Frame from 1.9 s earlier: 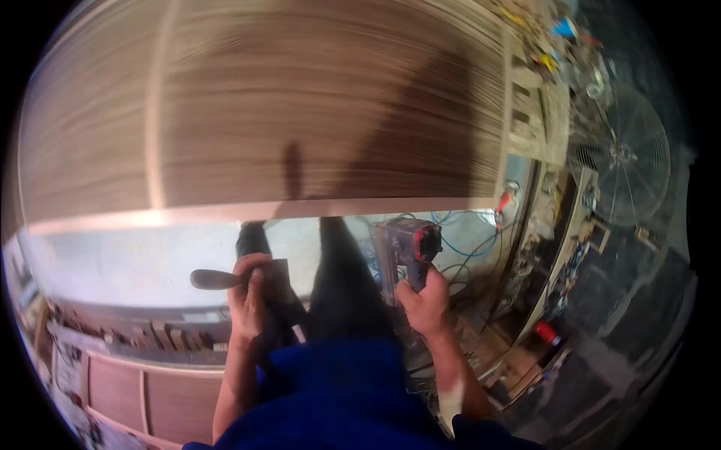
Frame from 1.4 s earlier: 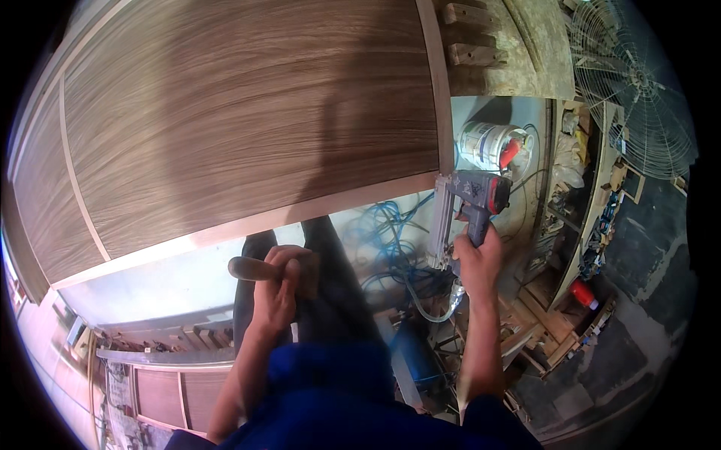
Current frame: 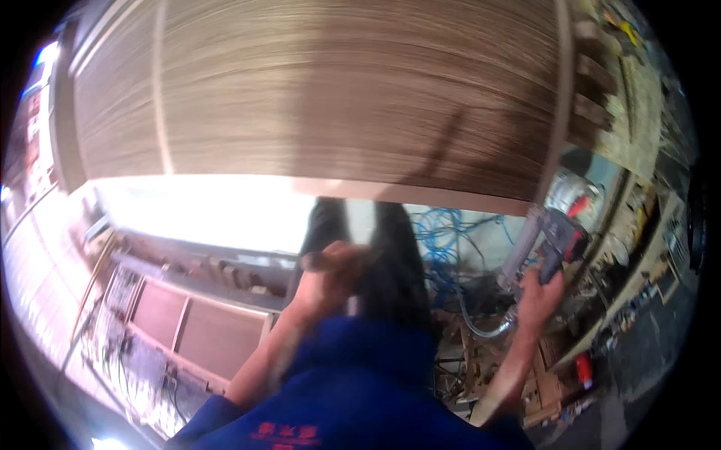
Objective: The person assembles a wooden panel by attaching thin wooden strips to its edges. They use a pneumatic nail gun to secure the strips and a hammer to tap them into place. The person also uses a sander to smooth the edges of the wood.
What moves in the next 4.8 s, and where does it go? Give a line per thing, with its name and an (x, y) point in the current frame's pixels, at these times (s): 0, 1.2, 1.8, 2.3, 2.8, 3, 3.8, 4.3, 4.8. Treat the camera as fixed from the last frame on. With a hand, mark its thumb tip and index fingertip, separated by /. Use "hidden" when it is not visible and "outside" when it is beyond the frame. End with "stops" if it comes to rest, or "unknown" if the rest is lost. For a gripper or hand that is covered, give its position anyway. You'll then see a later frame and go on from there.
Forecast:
grey and red pneumatic nail gun: (552, 238) (383, 202) (388, 205) (393, 211) (432, 194) (442, 113) outside outside outside
putty knife with wooden handle: (332, 262) (320, 163) (331, 156) (332, 164) (284, 133) (260, 4) outside outside outside
left hand: (355, 263)/(363, 251) (308, 170)/(301, 172) (313, 173)/(308, 170) (314, 173)/(306, 173) (278, 121)/(299, 98) (261, 4)/outside outside stops
right hand: (530, 267)/(536, 256) (371, 240)/(377, 240) (372, 243)/(377, 236) (369, 249)/(380, 244) (408, 232)/(420, 218) (418, 155)/(430, 143) outside outside outside

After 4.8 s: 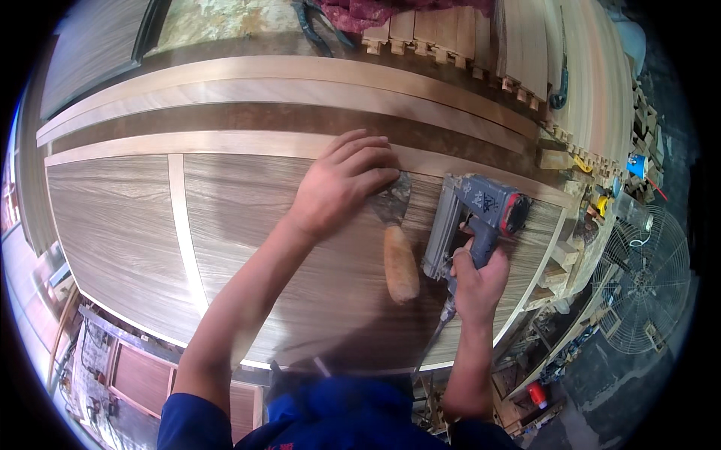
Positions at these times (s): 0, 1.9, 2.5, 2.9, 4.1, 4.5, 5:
grey and red pneumatic nail gun: (481, 214) (491, 369) (519, 344) (525, 324) (469, 368) (329, 337) (299, 331)
putty knife with wooden handle: (395, 233) (506, 294) (528, 288) (521, 298) (412, 390) (222, 406) (183, 377)
left hand: (376, 190)/(395, 171) (506, 309)/(506, 298) (533, 290)/(535, 285) (528, 295)/(534, 291) (409, 401)/(418, 389) (236, 421)/(228, 404) (186, 376)/(178, 359)
right hand: (460, 252)/(464, 232) (466, 379)/(471, 368) (496, 356)/(500, 346) (502, 338)/(505, 330) (456, 380)/(468, 362) (336, 345)/(348, 340) (304, 337)/(311, 327)

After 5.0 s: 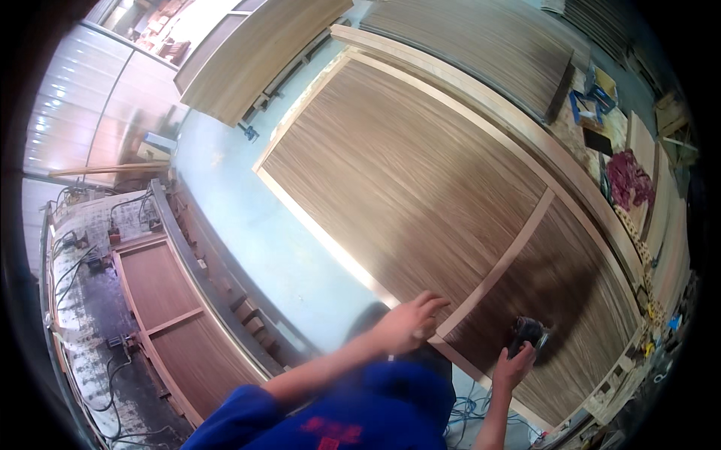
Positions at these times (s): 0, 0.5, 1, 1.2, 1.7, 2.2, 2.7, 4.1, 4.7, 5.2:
putty knife with wooden handle: (421, 328) (419, 293) (345, 210) (328, 204) (323, 228) (302, 185) (313, 205) (335, 219) (336, 232) (334, 234)
left hand: (434, 328)/(447, 306) (409, 296)/(425, 286) (283, 212)/(288, 205) (264, 205)/(270, 204) (261, 178)/(286, 183) (247, 185)/(275, 192) (264, 191)/(286, 188) (286, 183)/(297, 180) (271, 189)/(289, 184) (253, 193)/(275, 184)
right hand: (505, 350)/(527, 338) (422, 302)/(435, 295) (328, 214)/(334, 217) (311, 206)/(319, 205) (309, 220)/(315, 214) (290, 182)/(295, 181) (302, 206)/(307, 203) (322, 220)/(329, 218) (324, 230)/(328, 225) (320, 229)/(326, 229)

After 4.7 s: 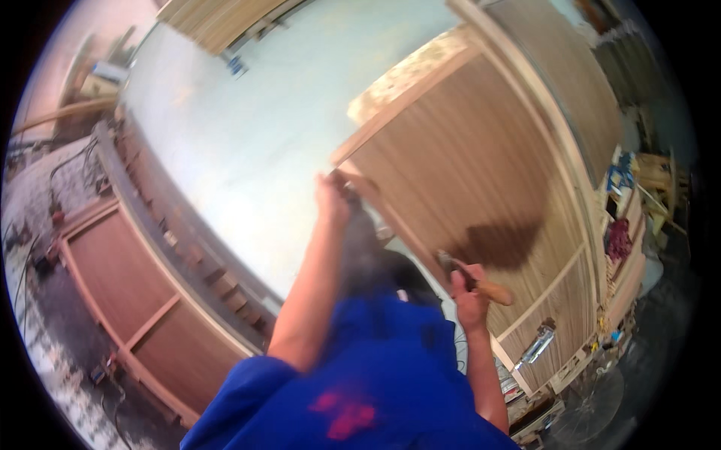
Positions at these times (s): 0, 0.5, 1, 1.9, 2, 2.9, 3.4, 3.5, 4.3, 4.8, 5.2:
putty knife with wooden handle: (473, 281) (477, 286) (476, 274) (480, 205) (478, 167) (429, 101) (440, 118) (431, 114) (433, 117) (471, 135) (477, 88)
left hand: (318, 172)/(343, 167) (297, 178)/(328, 168) (339, 175)/(355, 166) (320, 170)/(343, 177) (313, 157)/(343, 178) (317, 181)/(316, 193) (309, 189)/(310, 197) (310, 187)/(311, 197) (315, 172)/(315, 169) (467, 65)/(465, 51) (466, 62)/(463, 51)
right hand: (455, 274)/(453, 265) (456, 276)/(456, 272) (455, 267)/(454, 263) (461, 195)/(471, 180) (460, 159)/(470, 147) (423, 100)/(430, 95) (429, 104)/(434, 100) (428, 104)/(432, 101) (428, 108)/(433, 102) (458, 120)/(467, 118) (468, 77)/(472, 72)

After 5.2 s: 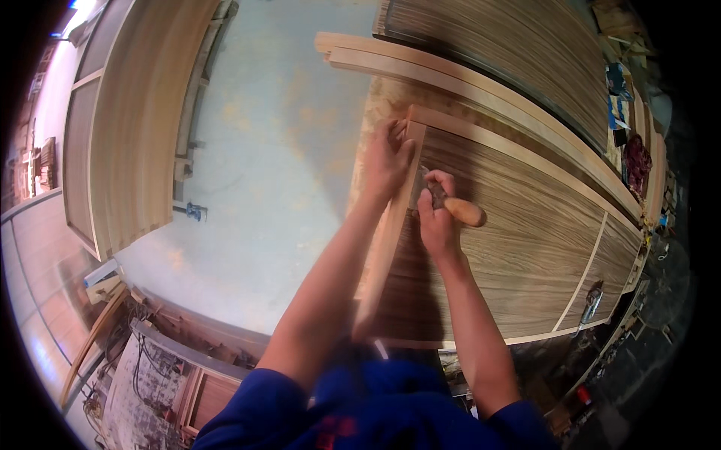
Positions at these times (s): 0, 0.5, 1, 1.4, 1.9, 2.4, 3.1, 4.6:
grey and red pneumatic nail gun: (591, 301) (591, 301) (591, 301) (591, 301) (592, 299) (548, 280) (513, 270) (518, 282)
putty knife with wooden handle: (445, 202) (441, 196) (411, 272) (476, 317) (498, 328) (364, 353) (330, 331) hidden
left hand: (409, 142)/(395, 119) (374, 193)/(364, 176) (452, 288)/(440, 229) (492, 313)/(480, 284) (508, 324)/(498, 303) (381, 350)/(368, 330) (347, 322)/(342, 303) (385, 285)/(363, 265)
right hand: (427, 191)/(428, 177) (420, 187)/(421, 173) (424, 289)/(440, 249) (549, 301)/(556, 295) (576, 309)/(583, 304) (536, 297)/(546, 289) (504, 289)/(513, 281) (421, 344)/(415, 339)

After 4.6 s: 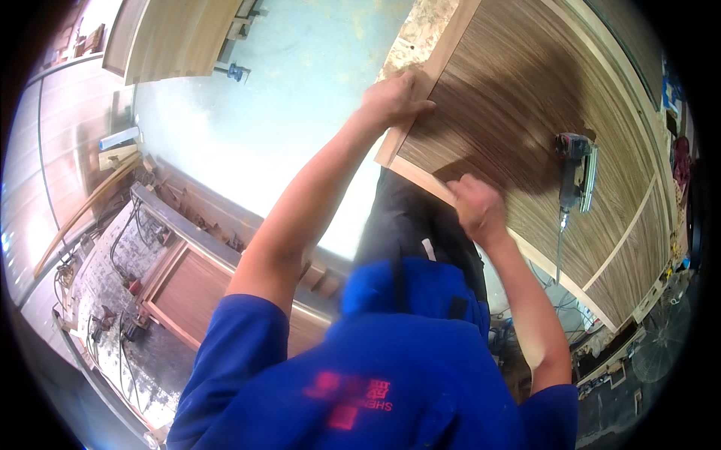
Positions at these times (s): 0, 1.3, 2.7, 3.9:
grey and red pneumatic nail gun: (577, 166) (577, 166) (571, 178) (534, 12)
putty knife with wooden handle: hidden (520, 120) (477, 19) (497, 23)
left hand: (431, 106)/(411, 85) (422, 124)/(407, 108) (481, 18)/(480, 14) (482, 21)/(482, 12)
right hand: (457, 198)/(452, 187) (495, 100)/(491, 101) (562, 207)/(571, 198) (526, 23)/(525, 18)

